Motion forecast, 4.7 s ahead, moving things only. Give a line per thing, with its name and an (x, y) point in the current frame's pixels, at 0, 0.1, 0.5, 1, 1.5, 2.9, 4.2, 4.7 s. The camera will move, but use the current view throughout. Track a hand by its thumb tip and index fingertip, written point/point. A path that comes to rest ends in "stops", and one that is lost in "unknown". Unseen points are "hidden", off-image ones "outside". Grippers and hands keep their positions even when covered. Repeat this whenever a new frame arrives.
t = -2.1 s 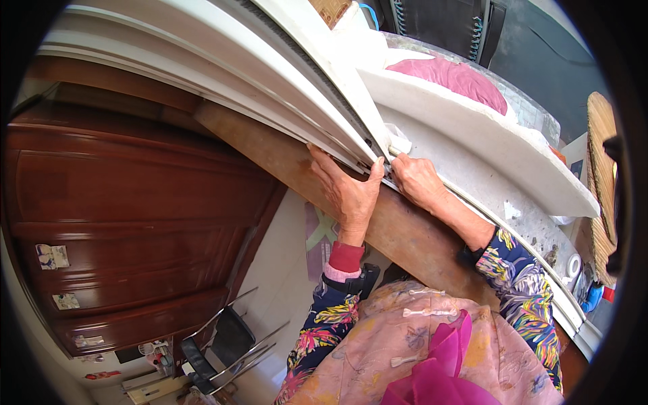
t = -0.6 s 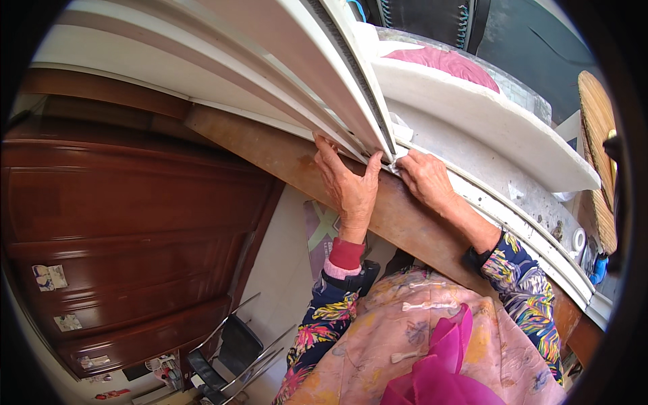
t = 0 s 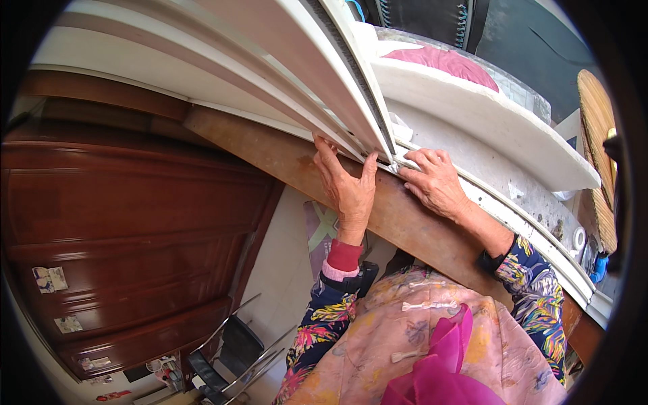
left hand: (376, 154)/(314, 133) (375, 155)/(314, 133) (371, 156)/(310, 135) (370, 157)/(309, 137) (371, 158)/(312, 137) (385, 157)/(344, 128) (381, 170)/(335, 143) (376, 168)/(334, 142)
right hand: (409, 187)/(404, 170) (407, 190)/(402, 170) (407, 193)/(404, 171) (399, 194)/(396, 170) (398, 191)/(399, 170) (413, 177)/(410, 156) (411, 199)/(406, 173) (413, 194)/(408, 172)

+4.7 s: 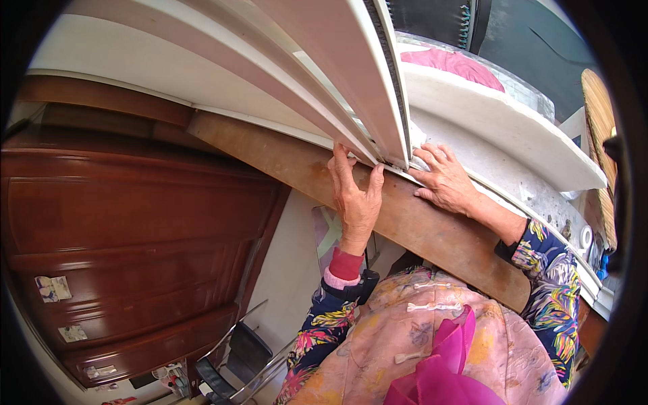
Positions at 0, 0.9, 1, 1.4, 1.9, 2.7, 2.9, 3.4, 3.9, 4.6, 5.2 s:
small dirty white wipe: (417, 163) (439, 172) (441, 174) (416, 160) (390, 146) (400, 148) (398, 147) (396, 152) (398, 154) (400, 159) (410, 167)
left hand: (379, 165)/(335, 139) (386, 161)/(377, 150) (384, 159)/(374, 150) (372, 159)/(368, 147) (370, 188)/(365, 177) (383, 201)/(382, 194) (383, 201)/(382, 194) (390, 207)/(389, 197) (391, 213)/(391, 205) (389, 213)/(390, 206) (386, 209)/(387, 202)
right hand: (418, 193)/(412, 171) (441, 181)/(438, 168) (441, 181)/(438, 169) (416, 177)/(411, 167) (392, 174)/(386, 154) (402, 170)/(399, 157) (403, 163)/(397, 157) (402, 166)/(395, 159) (403, 167)/(397, 161) (410, 175)/(413, 171) (418, 179)/(412, 173)

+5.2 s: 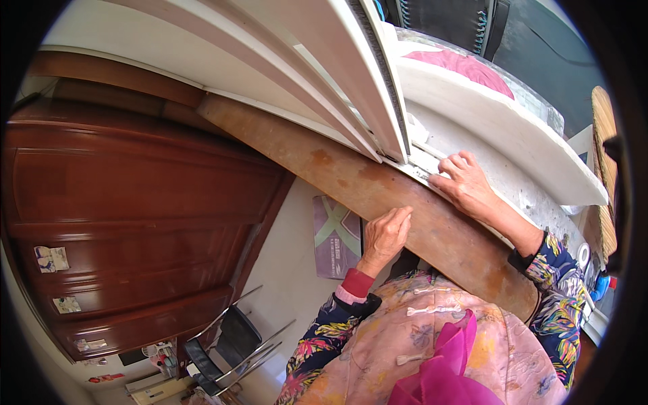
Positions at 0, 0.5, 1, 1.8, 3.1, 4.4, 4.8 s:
small dirty white wipe: (437, 174) (425, 163) (448, 183) (501, 213) hidden (514, 212) (464, 185)
left hand: (407, 217)/(409, 210) (416, 222)/(418, 215) (403, 214)/(405, 207) (402, 204)/(404, 199) (408, 196)/(412, 190) (421, 190)/(426, 185) (433, 196)/(439, 192)
right hand: (445, 189)/(439, 182) (434, 180)/(423, 171) (457, 198)/(445, 188) (503, 228)/(498, 220) (450, 174)/(447, 172) (518, 215)/(515, 212) (474, 188)/(468, 189)

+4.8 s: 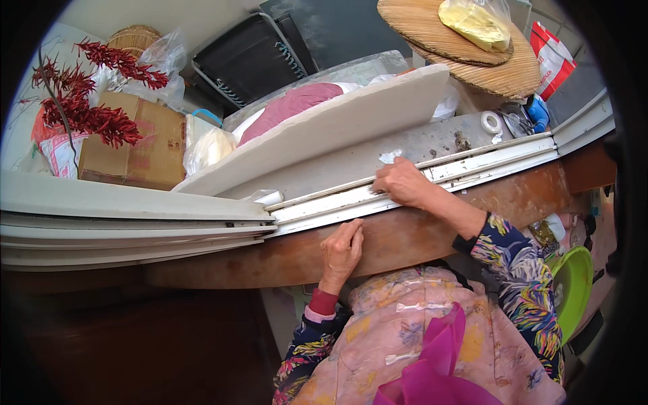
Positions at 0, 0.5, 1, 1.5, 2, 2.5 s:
small dirty white wipe: (376, 189) (462, 158) (483, 153) (432, 168) (440, 121) (416, 174)
left hand: (358, 230)/(361, 223) (371, 222)/(373, 215) (373, 218)/(376, 210) (365, 216)/(367, 209) stops
right hand: (387, 184)/(382, 189) (469, 161)/(465, 159) (486, 152)/(487, 155) (436, 167)/(438, 167) (439, 124)/(438, 126) (432, 171)/(426, 172)

